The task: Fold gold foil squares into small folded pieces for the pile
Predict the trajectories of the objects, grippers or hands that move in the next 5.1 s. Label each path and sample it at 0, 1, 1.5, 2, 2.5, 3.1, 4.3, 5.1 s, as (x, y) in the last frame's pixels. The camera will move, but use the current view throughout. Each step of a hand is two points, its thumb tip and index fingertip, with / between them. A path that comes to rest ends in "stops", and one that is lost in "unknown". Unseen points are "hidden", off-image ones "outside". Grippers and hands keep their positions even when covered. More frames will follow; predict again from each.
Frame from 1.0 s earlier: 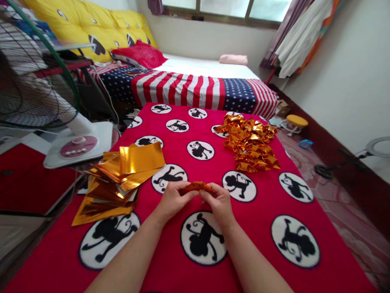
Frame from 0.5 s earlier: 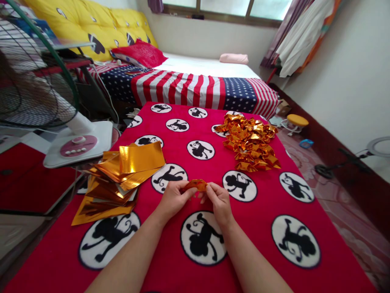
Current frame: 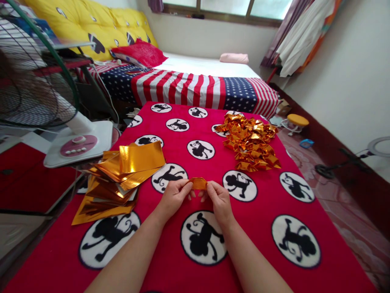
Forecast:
left hand: (193, 184)/(194, 195) (194, 184)/(195, 191) (194, 184)/(194, 193) (194, 184)/(195, 192) (196, 188)/(198, 189) (194, 187)/(196, 191) (192, 182)/(193, 194) (192, 181)/(194, 184)
right hand: (208, 183)/(202, 193) (207, 183)/(202, 193) (207, 183)/(202, 193) (207, 183)/(202, 193) (198, 191)/(199, 189) (199, 190)/(199, 192) (205, 186)/(201, 191) (208, 183)/(203, 191)

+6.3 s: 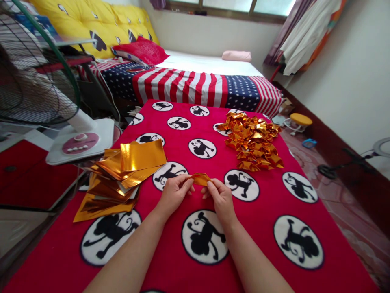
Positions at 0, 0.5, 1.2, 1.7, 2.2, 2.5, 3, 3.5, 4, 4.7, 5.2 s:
left hand: (194, 180)/(197, 181) (193, 180)/(196, 180) (194, 180)/(197, 180) (193, 180)/(195, 184) (197, 186)/(196, 189) (195, 184)/(196, 188) (192, 179)/(194, 180) (191, 177)/(193, 171) (194, 181)/(194, 176) (188, 181)/(195, 176) (188, 180)/(194, 172)
right hand: (209, 182)/(204, 189) (209, 182)/(204, 189) (208, 182)/(204, 189) (208, 182)/(203, 189) (201, 187)/(202, 188) (203, 186)/(200, 189) (207, 182)/(204, 190) (207, 181)/(207, 175) (211, 179)/(209, 181) (204, 185)/(203, 182) (210, 182)/(205, 179)

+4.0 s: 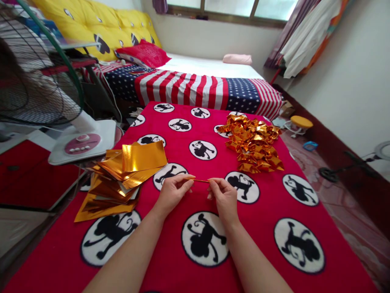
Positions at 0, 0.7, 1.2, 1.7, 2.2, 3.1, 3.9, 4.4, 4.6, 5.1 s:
small folded gold foil piece: (200, 181) (198, 182) (199, 181) (200, 168) (202, 169) stops
left hand: (195, 182)/(195, 178) (188, 183)/(195, 178) (188, 181)/(195, 174) (191, 168)/(190, 171) (194, 168)/(192, 172) (197, 166)/(193, 172) (198, 165)/(193, 174) stops
right hand: (211, 181)/(209, 182) (204, 186)/(203, 183) (210, 183)/(205, 180) (212, 168)/(209, 168) (211, 169)/(208, 168) (212, 168)/(209, 171) stops

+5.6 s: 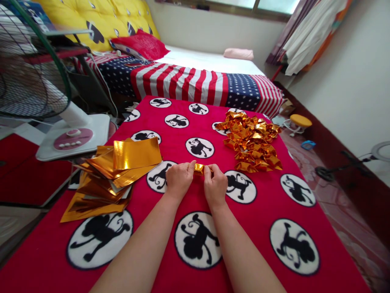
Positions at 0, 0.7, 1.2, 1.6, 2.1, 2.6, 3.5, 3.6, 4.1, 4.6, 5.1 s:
right hand: (208, 166)/(205, 172) (209, 166)/(205, 172) (211, 165)/(207, 166) (209, 165)/(205, 169) (210, 165)/(206, 170) (212, 166)/(209, 165) (211, 165)/(209, 167) (210, 165)/(208, 167) (209, 167)/(206, 170) stops

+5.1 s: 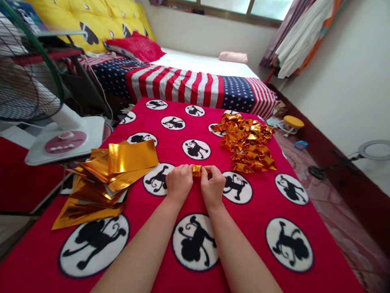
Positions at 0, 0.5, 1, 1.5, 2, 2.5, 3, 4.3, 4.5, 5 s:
small folded gold foil piece: (197, 170) (197, 170) (198, 169) (201, 166) (228, 148) (230, 150) stops
gold foil sheet with white back: (133, 156) (133, 156) (133, 156) (133, 156) (133, 156) (133, 156) (133, 153) (143, 147) (172, 154) (189, 169)
left hand: (191, 166)/(189, 172) (191, 165)/(188, 173) (189, 165)/(188, 173) (191, 165)/(191, 168) (192, 166)/(193, 167) (190, 164)/(191, 165) (158, 153)/(140, 138) (147, 150)/(146, 146) (161, 147)/(161, 147) (176, 154)/(186, 156)
right hand: (206, 169)/(202, 172) (205, 168)/(203, 171) (207, 167)/(205, 169) (211, 167)/(209, 169) (234, 153)/(232, 152) (223, 157)/(223, 153) (204, 171)/(201, 171) (203, 170)/(201, 171) (206, 166)/(202, 166) (205, 168)/(205, 164)

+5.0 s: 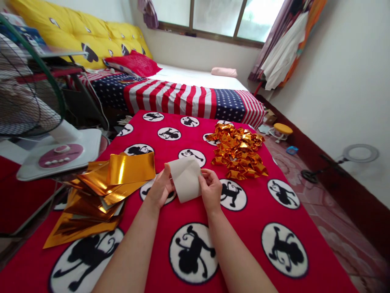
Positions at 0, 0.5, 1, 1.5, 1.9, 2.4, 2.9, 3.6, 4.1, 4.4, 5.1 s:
gold foil sheet with white back: (185, 178) (184, 186) (191, 177) (191, 171) (193, 172) (191, 171) (190, 173) (192, 175) (191, 174) (191, 175) (191, 177)
left hand: (172, 164)/(181, 165) (182, 174)/(180, 169) (191, 184)/(186, 162) (189, 177)/(189, 175) (186, 175)/(190, 178) (187, 177)/(186, 172) (185, 174)/(178, 162) (189, 176)/(186, 175) (186, 173)/(185, 173) (186, 174)/(185, 173) (184, 171)/(184, 172)

